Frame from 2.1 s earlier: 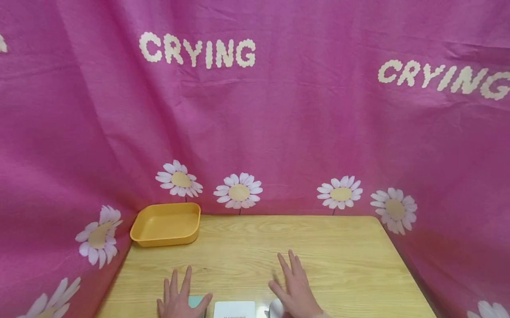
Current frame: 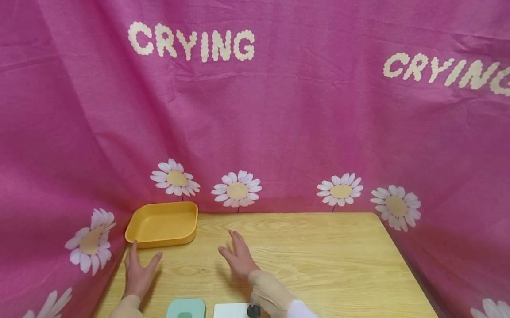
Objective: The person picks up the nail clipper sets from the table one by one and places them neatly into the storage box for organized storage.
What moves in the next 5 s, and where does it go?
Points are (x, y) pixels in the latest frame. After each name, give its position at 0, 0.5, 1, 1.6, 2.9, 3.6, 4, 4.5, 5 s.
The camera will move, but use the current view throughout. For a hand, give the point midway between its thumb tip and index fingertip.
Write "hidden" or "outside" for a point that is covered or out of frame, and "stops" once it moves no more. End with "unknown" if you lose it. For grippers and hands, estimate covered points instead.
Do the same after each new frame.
yellow plastic storage box: (162, 224) (162, 224) (162, 224) (163, 219) (163, 221) (177, 223) (183, 224) (194, 224) (204, 225)
left hand: (154, 242) (150, 234) (146, 233) unknown
right hand: (229, 234) (217, 231) (207, 229) (201, 217) (202, 214) (214, 217) (220, 217) (230, 218) (241, 219)

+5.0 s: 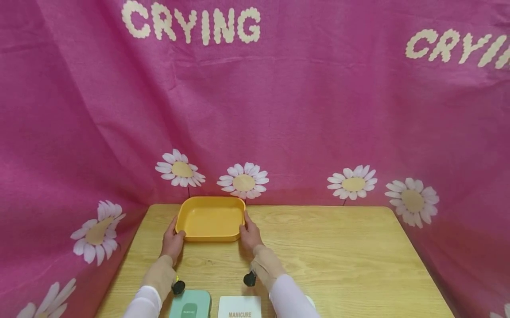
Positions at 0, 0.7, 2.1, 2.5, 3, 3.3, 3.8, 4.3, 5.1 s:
yellow plastic storage box: (210, 219) (218, 222) (241, 228) (246, 229) (247, 230) (253, 231) (258, 233) stops
right hand: (247, 214) (254, 218) (277, 224) (281, 227) (283, 228) (289, 228) (293, 229) (295, 231) (300, 231)

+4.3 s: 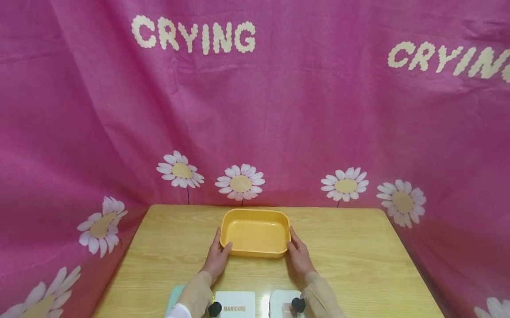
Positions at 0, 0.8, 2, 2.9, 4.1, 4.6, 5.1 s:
left hand: (230, 231) (228, 228) (204, 283) unknown
right hand: (290, 229) (294, 230) (220, 269) (202, 294) (196, 296) stops

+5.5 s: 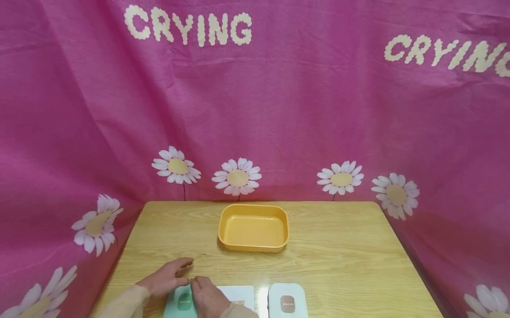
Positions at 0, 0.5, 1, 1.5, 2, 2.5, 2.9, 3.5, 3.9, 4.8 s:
mint green nail clipper case: (184, 301) (184, 302) (181, 303) (207, 299) (232, 287) (244, 282) (256, 269) (269, 257) (273, 247) (271, 227)
left hand: (199, 264) (209, 238) (218, 220) (223, 216) (229, 217) (230, 221) (230, 221) stops
right hand: (194, 295) (194, 293) (193, 292) (215, 292) (237, 281) (252, 276) (264, 265) (276, 253) (281, 242) (279, 225)

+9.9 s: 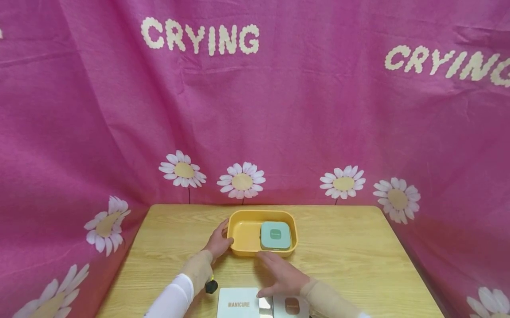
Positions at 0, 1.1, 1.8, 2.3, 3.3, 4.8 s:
white square MANICURE box: (238, 305) (238, 305) (237, 305) (240, 299) (273, 248) (260, 230)
right hand: (260, 268) (242, 292) (241, 297) (244, 292) (277, 247) (265, 231)

